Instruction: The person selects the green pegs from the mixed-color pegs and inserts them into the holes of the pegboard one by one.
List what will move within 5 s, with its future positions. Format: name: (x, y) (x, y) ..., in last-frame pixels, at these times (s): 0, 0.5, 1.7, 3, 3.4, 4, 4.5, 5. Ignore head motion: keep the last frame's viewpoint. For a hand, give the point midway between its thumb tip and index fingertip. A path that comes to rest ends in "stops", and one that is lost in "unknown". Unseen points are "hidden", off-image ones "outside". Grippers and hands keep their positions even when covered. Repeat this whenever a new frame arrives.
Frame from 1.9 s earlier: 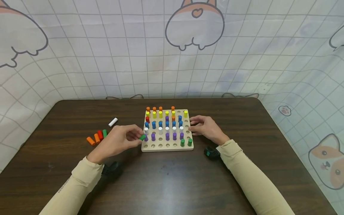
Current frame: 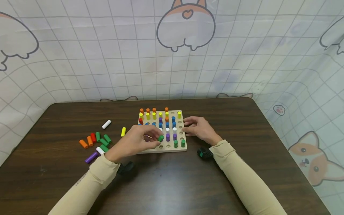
green peg: (161, 139) (167, 141) (169, 143) stops
left hand: (161, 139) (166, 142) (170, 143) (152, 140) (137, 136) (119, 130) (111, 129) (112, 133)

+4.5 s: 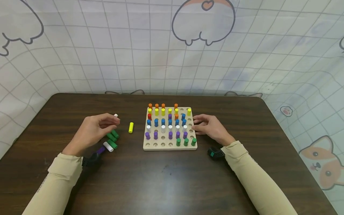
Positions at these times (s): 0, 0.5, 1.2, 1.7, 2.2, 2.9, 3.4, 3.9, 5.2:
green peg: (115, 134) (115, 134) (117, 133) (119, 131) (118, 130) (120, 128) (123, 128) (128, 129) (143, 137)
left hand: (120, 125) (119, 129) (120, 128) (121, 129) (120, 130) (122, 129) (124, 129) (129, 131) (143, 137)

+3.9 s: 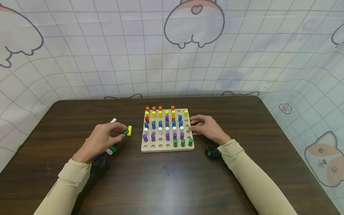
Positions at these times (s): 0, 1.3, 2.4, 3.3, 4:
green peg: (126, 132) (139, 138) (157, 140) (166, 142) (167, 142)
left hand: (127, 133) (140, 139) (159, 141) (168, 143) (168, 142)

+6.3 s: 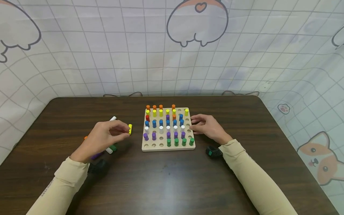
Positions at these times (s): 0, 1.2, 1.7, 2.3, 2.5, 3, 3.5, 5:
green peg: (112, 141) (112, 141) (112, 141) (115, 138) (115, 138) (116, 138) (116, 137) (122, 130)
left hand: (130, 133) (119, 136) (119, 136) (118, 135) (119, 135) (119, 135) (119, 134) (125, 130)

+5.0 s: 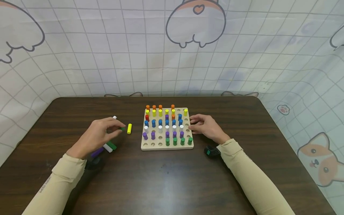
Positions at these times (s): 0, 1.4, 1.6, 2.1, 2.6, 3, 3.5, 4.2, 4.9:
green peg: (122, 128) (152, 137) (156, 138) (160, 139) stops
left hand: (125, 130) (153, 139) (157, 139) (161, 139) (163, 140) (163, 141) (158, 139) (132, 133) (117, 140)

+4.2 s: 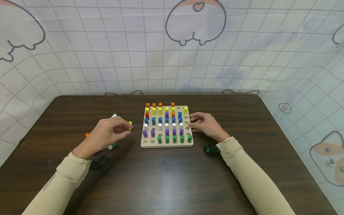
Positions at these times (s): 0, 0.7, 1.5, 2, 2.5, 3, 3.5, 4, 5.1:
green peg: (114, 145) (114, 145) (114, 145) (114, 140) (115, 139) (118, 137) (121, 136) (126, 137) (144, 141)
left hand: (132, 131) (117, 138) (115, 139) (117, 138) (120, 139) (122, 136) (125, 136) (127, 137) (143, 141)

